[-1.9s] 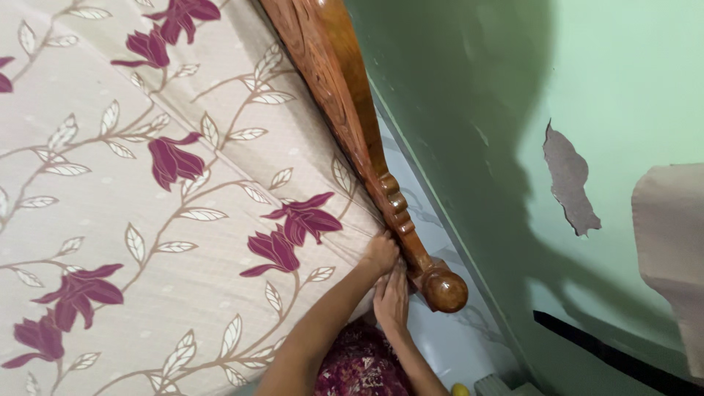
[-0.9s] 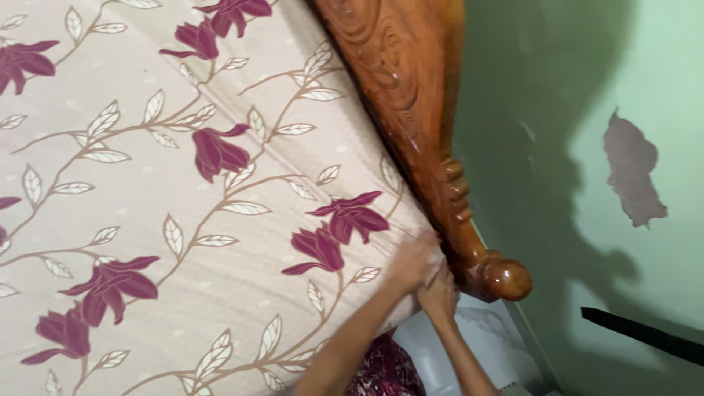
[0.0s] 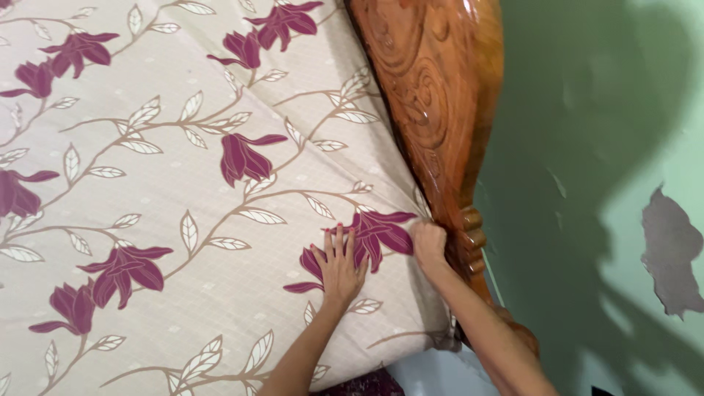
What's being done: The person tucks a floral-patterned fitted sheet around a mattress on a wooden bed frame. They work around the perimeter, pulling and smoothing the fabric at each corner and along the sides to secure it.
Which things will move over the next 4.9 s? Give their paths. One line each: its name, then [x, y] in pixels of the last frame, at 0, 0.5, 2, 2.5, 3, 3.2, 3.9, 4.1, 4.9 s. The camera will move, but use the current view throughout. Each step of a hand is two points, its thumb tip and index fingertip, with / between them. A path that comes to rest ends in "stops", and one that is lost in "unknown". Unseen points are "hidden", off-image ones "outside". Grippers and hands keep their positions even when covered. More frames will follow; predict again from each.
beige floral bed sheet: [215, 198] [198, 198] [167, 128] [163, 114] [178, 126] [186, 139] [214, 216] [209, 230] [208, 264]
left hand: [366, 257]/[350, 231] [361, 261]/[343, 233] [272, 147]/[247, 126] [272, 149]/[248, 128] [274, 149]/[250, 129] [287, 167]/[264, 147] [406, 353]/[407, 311] [402, 388]/[412, 359] [318, 382]/[325, 380]
right hand: [424, 229]/[424, 230] [385, 142]/[393, 141] [361, 42]/[365, 43] [301, 44]/[309, 20] [339, 100]/[373, 100] [359, 133]/[391, 142] [439, 267]/[441, 282] [437, 287]/[442, 281] [444, 332]/[447, 344]

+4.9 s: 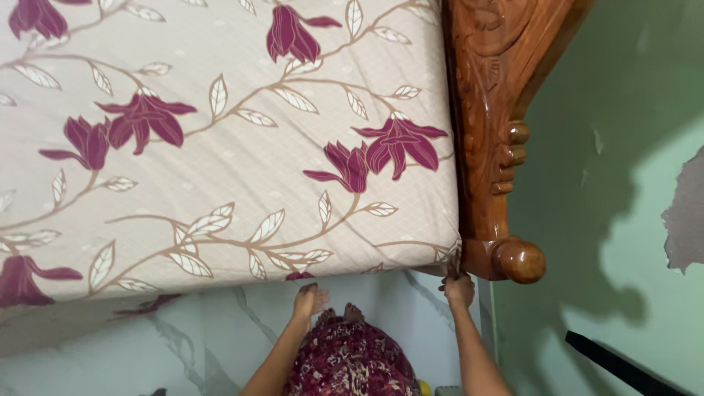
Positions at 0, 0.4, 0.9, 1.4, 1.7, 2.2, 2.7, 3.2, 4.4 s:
beige floral bed sheet: [231, 143] [231, 157] [231, 165] [259, 163] [260, 168] [264, 177] [253, 169] [265, 184] [335, 173]
left hand: [316, 281]/[322, 283] [299, 281]/[307, 274] [316, 263]/[331, 250] [323, 251]/[340, 240] [323, 255]/[340, 245] [318, 257]/[337, 246] [314, 256]/[335, 244] [318, 263]/[339, 250] [361, 269]/[361, 273]
right hand: [448, 261]/[447, 275] [449, 264]/[456, 267] [428, 273]/[433, 262] [407, 275]/[411, 270] [409, 252]/[413, 246] [411, 275]/[421, 266] [397, 264]/[396, 259] [391, 258]/[397, 247] [373, 265]/[369, 250]

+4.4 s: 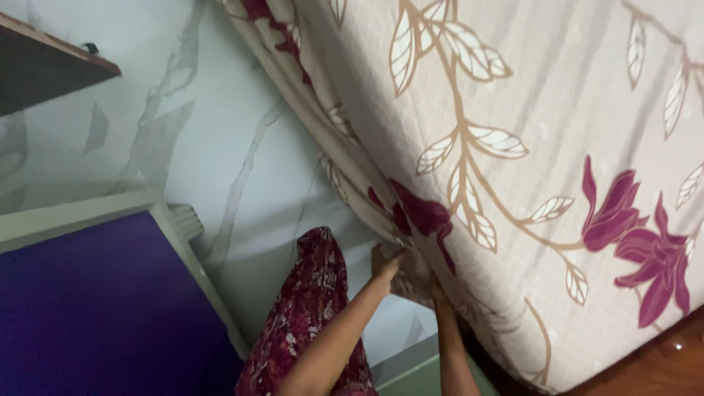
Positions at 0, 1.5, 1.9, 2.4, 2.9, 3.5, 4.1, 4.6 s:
beige floral bed sheet: [523, 165] [534, 152] [544, 123] [518, 95] [511, 78] [556, 48] outside outside
left hand: [404, 246]/[390, 244] [401, 226]/[418, 224] [398, 202]/[418, 202] [382, 169]/[395, 171] [371, 164]/[370, 156] [342, 119]/[353, 124] [348, 118]/[357, 129] [344, 100]/[354, 104]
right hand: [427, 262]/[437, 247] [418, 249]/[434, 231] [389, 277]/[405, 250] [382, 217]/[393, 191] [368, 210]/[376, 185] [389, 151]/[396, 103] [319, 53]/[319, 14] [332, 136]/[340, 112]

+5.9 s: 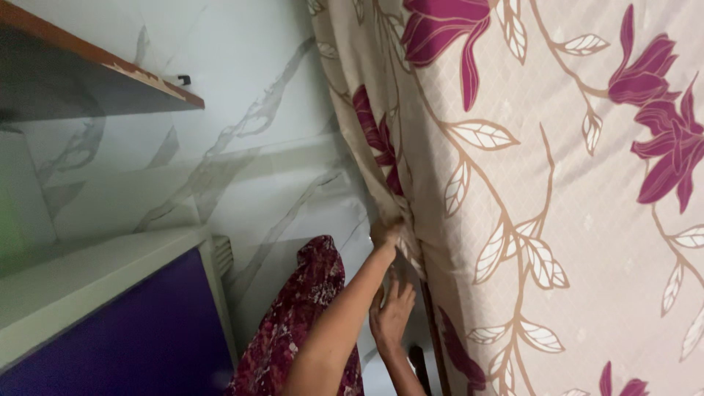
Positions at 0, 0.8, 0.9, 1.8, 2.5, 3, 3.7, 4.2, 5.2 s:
beige floral bed sheet: [550, 187] [550, 164] [549, 160] [556, 175] [666, 63] outside [551, 82] [550, 92] [547, 62]
left hand: [403, 215]/[396, 218] [411, 194]/[412, 185] [407, 183]/[410, 182] [404, 171]/[411, 185] [363, 157]/[379, 164] [342, 120]/[354, 131] [376, 121]/[377, 124] [390, 124]/[400, 126] [383, 63]/[392, 75]
right hand: [381, 289]/[394, 269] [386, 257]/[408, 237] [384, 254]/[407, 234] [374, 252]/[401, 229] [363, 222]/[385, 200] [351, 191]/[372, 168] [370, 176]/[380, 145] [366, 165]/[393, 145] [342, 139]/[374, 109]

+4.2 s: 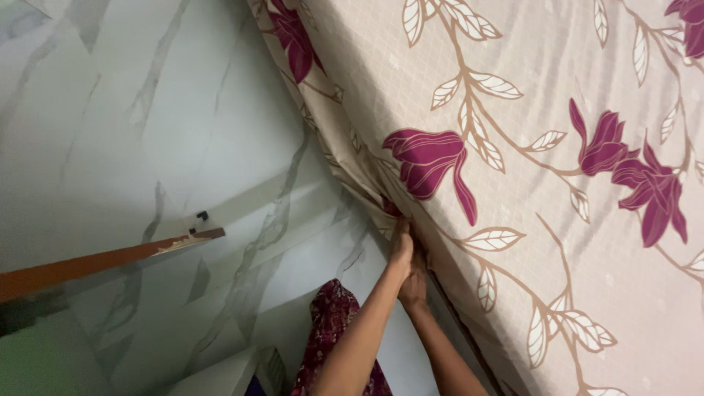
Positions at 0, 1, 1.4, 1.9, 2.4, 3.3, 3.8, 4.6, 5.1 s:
beige floral bed sheet: [533, 165] [523, 145] [519, 135] [507, 110] [501, 94] outside outside [446, 7] outside
left hand: [405, 222]/[411, 217] [381, 170]/[389, 173] [363, 163]/[368, 161] [359, 141]/[370, 142] [363, 126]/[370, 133] [371, 50]/[370, 7] [364, 51]/[365, 10] [317, 103]/[323, 113] [315, 62]/[324, 72]
right hand: [395, 265]/[413, 240] [370, 256]/[392, 225] [373, 226]/[381, 201] [353, 199]/[369, 169] [349, 169]/[370, 142] [363, 81]/[396, 43] [364, 79]/[397, 43] [317, 126]/[335, 100] [324, 115]/[342, 94]

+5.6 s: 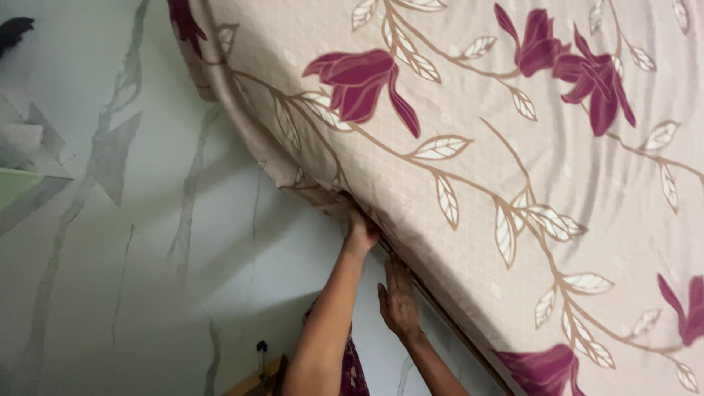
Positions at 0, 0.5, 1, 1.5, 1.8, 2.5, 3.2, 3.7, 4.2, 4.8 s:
beige floral bed sheet: [506, 160] [477, 140] [480, 136] [473, 107] [457, 69] outside [495, 7] outside [453, 61] [427, 80]
left hand: [347, 198]/[363, 196] [333, 179]/[346, 185] [313, 175]/[330, 182] [302, 149]/[318, 146] [304, 134]/[305, 141] [326, 4]/outside outside outside [270, 172]/[280, 161] [285, 132]/[297, 131]
right hand: [382, 285]/[390, 258] [343, 221]/[360, 203] [343, 248]/[342, 223] [357, 178]/[364, 132] [358, 175]/[367, 130] [361, 176]/[370, 131] [399, 120]/[441, 100] [166, 28]/outside [279, 172]/[290, 156] [277, 141]/[299, 136]

